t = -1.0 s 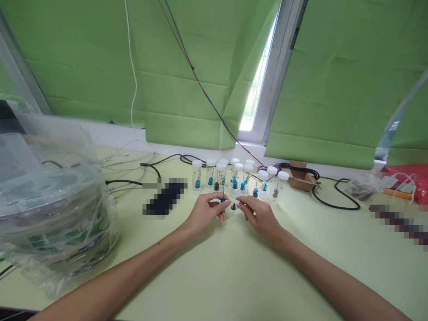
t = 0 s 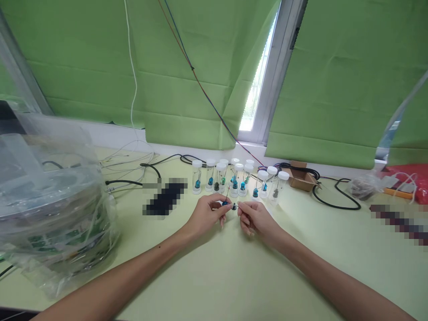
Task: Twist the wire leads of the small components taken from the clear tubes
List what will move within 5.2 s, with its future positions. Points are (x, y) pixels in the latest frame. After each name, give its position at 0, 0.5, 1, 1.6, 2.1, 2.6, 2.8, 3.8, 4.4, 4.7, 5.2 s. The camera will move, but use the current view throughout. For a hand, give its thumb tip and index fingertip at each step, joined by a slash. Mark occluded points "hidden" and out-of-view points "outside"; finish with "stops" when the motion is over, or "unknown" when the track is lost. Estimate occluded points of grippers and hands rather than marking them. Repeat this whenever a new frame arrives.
right hand: (238, 202)/(240, 217) (237, 201)/(239, 216) (241, 205)/(238, 202) (241, 205)/(239, 210) (237, 203)/(242, 217) (238, 204)/(244, 215) (239, 199)/(240, 211) (242, 205)/(242, 217) (239, 198)/(240, 216) (239, 200)/(241, 216) (240, 198)/(238, 209)

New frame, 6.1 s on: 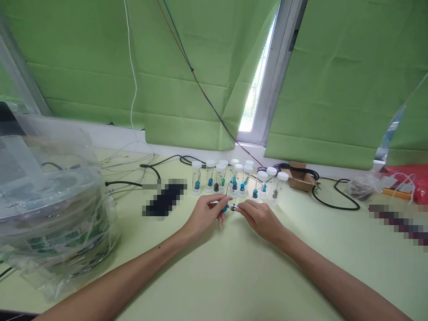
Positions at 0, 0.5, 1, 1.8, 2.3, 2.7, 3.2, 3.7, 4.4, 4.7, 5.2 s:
left hand: (230, 198)/(234, 202) (230, 200)/(231, 210) (231, 200)/(231, 212) (231, 199)/(229, 203) (231, 203)/(227, 205) (229, 206)/(227, 209) (231, 203)/(233, 203) (232, 205)/(229, 211) stops
right hand: (239, 210)/(238, 212) (239, 212)/(241, 218) (239, 211)/(241, 219) (244, 205)/(247, 213) (244, 211)/(246, 215) (238, 208)/(236, 204) (235, 211)/(234, 210) (234, 212)/(232, 212) stops

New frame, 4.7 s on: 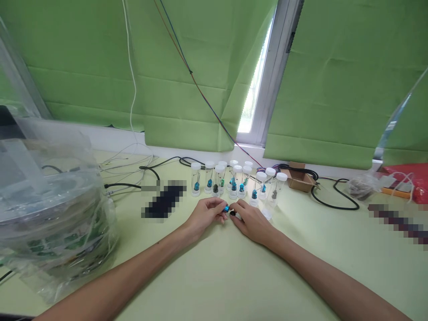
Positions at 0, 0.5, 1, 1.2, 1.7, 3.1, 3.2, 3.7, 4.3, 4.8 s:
right hand: (233, 216)/(230, 212) (233, 213)/(230, 214) (231, 215)/(231, 216) (230, 217)/(232, 217) (230, 217)/(234, 221) (233, 208)/(234, 211) (233, 207)/(234, 211) (235, 199)/(237, 209) (231, 208)/(235, 209) (235, 200)/(235, 220)

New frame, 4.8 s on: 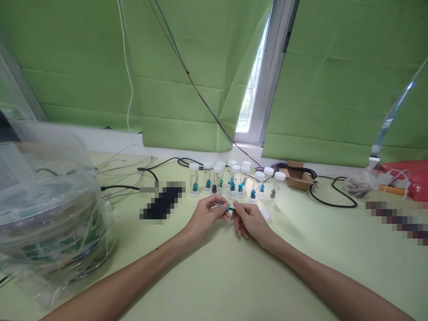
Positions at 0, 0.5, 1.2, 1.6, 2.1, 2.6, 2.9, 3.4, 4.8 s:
left hand: (230, 204)/(228, 207) (228, 201)/(225, 203) (228, 203)/(226, 205) (228, 202)/(226, 204) (229, 203)/(228, 207) (225, 197)/(226, 204) stops
right hand: (234, 200)/(234, 220) (231, 209)/(232, 206) (234, 203)/(232, 214) (230, 208)/(232, 210) (233, 204)/(233, 219) (230, 210)/(231, 208) stops

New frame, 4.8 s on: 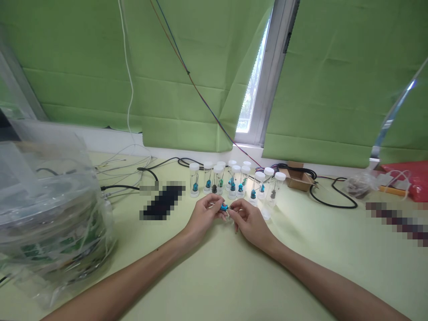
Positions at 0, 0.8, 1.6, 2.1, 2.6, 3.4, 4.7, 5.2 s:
left hand: (226, 199)/(226, 204) (228, 201)/(228, 206) (232, 205)/(231, 207) (230, 201)/(230, 206) (230, 201)/(229, 208) (228, 200)/(227, 205) (217, 192)/(228, 203) (217, 192)/(227, 201)
right hand: (230, 210)/(230, 211) (230, 212)/(231, 209) (235, 203)/(236, 222) (232, 209)/(234, 209) (232, 208)/(234, 213) (232, 210)/(234, 208) (235, 204)/(234, 218) (231, 211)/(233, 210)

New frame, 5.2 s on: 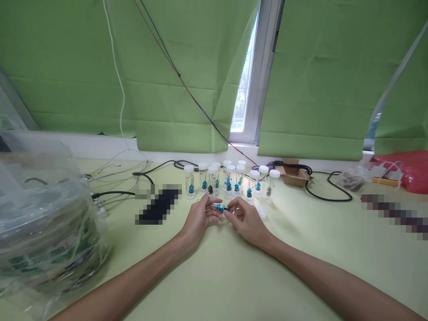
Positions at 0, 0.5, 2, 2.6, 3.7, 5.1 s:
right hand: (226, 212)/(228, 210) (228, 206)/(229, 218) (225, 213)/(228, 210) (227, 207)/(229, 219) (225, 210)/(226, 213) (226, 210)/(228, 212)

